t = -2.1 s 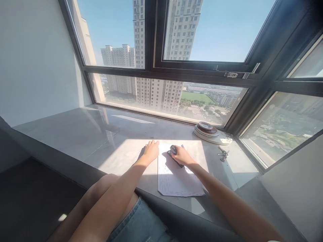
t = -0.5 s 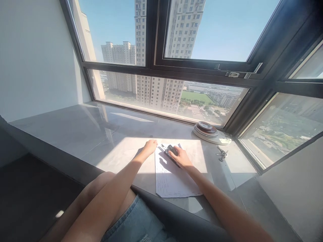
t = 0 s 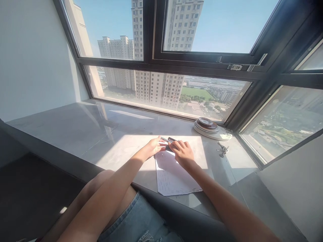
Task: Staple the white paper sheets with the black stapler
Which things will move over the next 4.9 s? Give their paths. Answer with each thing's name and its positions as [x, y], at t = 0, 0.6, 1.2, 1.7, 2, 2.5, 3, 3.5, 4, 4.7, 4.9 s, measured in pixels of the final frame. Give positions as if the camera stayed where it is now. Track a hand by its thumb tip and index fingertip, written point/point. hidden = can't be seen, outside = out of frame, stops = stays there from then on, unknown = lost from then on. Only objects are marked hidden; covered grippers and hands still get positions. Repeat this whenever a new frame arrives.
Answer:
black stapler: [171, 145] [174, 144] [173, 153] [175, 153] [175, 153] [175, 153] [171, 149] [170, 152] stops
long strip of staples: hidden hidden hidden hidden hidden [149, 136] [152, 138] [159, 150] [162, 150] [153, 143] [152, 142]
left hand: [161, 135]/[165, 142] [161, 140]/[162, 140] [174, 148]/[173, 150] [148, 134]/[150, 133] [153, 138]/[156, 136] [148, 138]/[150, 138] [153, 140]/[153, 137] [159, 150]/[161, 150] [160, 151]/[163, 151] [152, 139]/[156, 140] [150, 138]/[152, 141]
right hand: [178, 150]/[168, 145] [177, 149]/[172, 143] [172, 149]/[169, 149] [187, 143]/[188, 145] [187, 144]/[184, 143] [191, 140]/[188, 137] [169, 153]/[169, 146] [168, 153]/[167, 149] [169, 153]/[168, 151] stops

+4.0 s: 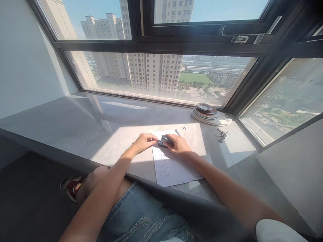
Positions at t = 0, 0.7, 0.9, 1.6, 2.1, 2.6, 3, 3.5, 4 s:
long strip of staples: [158, 141] [149, 134] [148, 132] [150, 133] [150, 134] [156, 137] [157, 140] stops
left hand: [156, 141]/[159, 141] [147, 129]/[152, 131] [145, 129]/[148, 132] [149, 128]/[150, 133] [148, 127]/[150, 130] [157, 137]/[157, 134] [157, 142]/[159, 140] stops

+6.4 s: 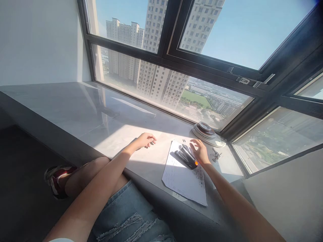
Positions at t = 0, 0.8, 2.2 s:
white paper sheets: [185, 172] [149, 154] [168, 167]
left hand: [153, 140]/[156, 142] [136, 125]/[140, 125] [146, 141]/[147, 143]
right hand: [190, 144]/[189, 142] [149, 134]/[147, 131] [166, 143]/[172, 147]

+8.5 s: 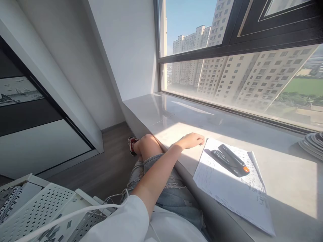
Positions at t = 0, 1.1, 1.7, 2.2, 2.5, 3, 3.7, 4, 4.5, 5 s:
left hand: [201, 141]/[201, 146] [200, 140]/[201, 145] [201, 140]/[202, 144] [201, 140]/[203, 144] [201, 140]/[202, 144] [201, 140]/[202, 144] [201, 140]/[203, 144] [201, 140]/[202, 144] [201, 139]/[202, 143] [200, 126]/[203, 124]

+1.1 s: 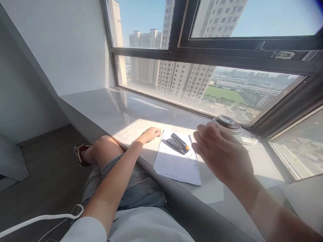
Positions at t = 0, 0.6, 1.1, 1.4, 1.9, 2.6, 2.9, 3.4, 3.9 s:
left hand: [158, 133]/[159, 137] [159, 133]/[160, 137] [159, 133]/[160, 137] [159, 133]/[160, 137] [159, 133]/[160, 137] [159, 133]/[160, 137] [158, 133]/[160, 137] [159, 133]/[160, 136] [158, 121]/[160, 119]

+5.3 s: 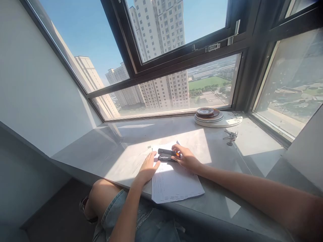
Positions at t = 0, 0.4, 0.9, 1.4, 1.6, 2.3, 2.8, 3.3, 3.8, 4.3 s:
black stapler: [168, 155] [169, 157] [183, 139] [190, 144] [196, 149] [174, 160] [174, 158] [175, 158] [173, 157] [168, 160]
left hand: [158, 159]/[158, 152] [162, 164]/[161, 154] [163, 164]/[160, 155] [162, 164]/[161, 156] [162, 164]/[162, 156] [162, 164]/[162, 157] [163, 166]/[163, 158] [164, 168]/[162, 156] [165, 167]/[157, 150] [153, 155]/[158, 154]
right hand: [173, 157]/[173, 152] [173, 157]/[171, 150] [186, 142]/[184, 137] [189, 147]/[190, 144] [196, 151]/[197, 149] [172, 161]/[170, 153] [176, 144]/[175, 153] [175, 143]/[179, 152] [173, 160]/[171, 155] [176, 164]/[164, 166]

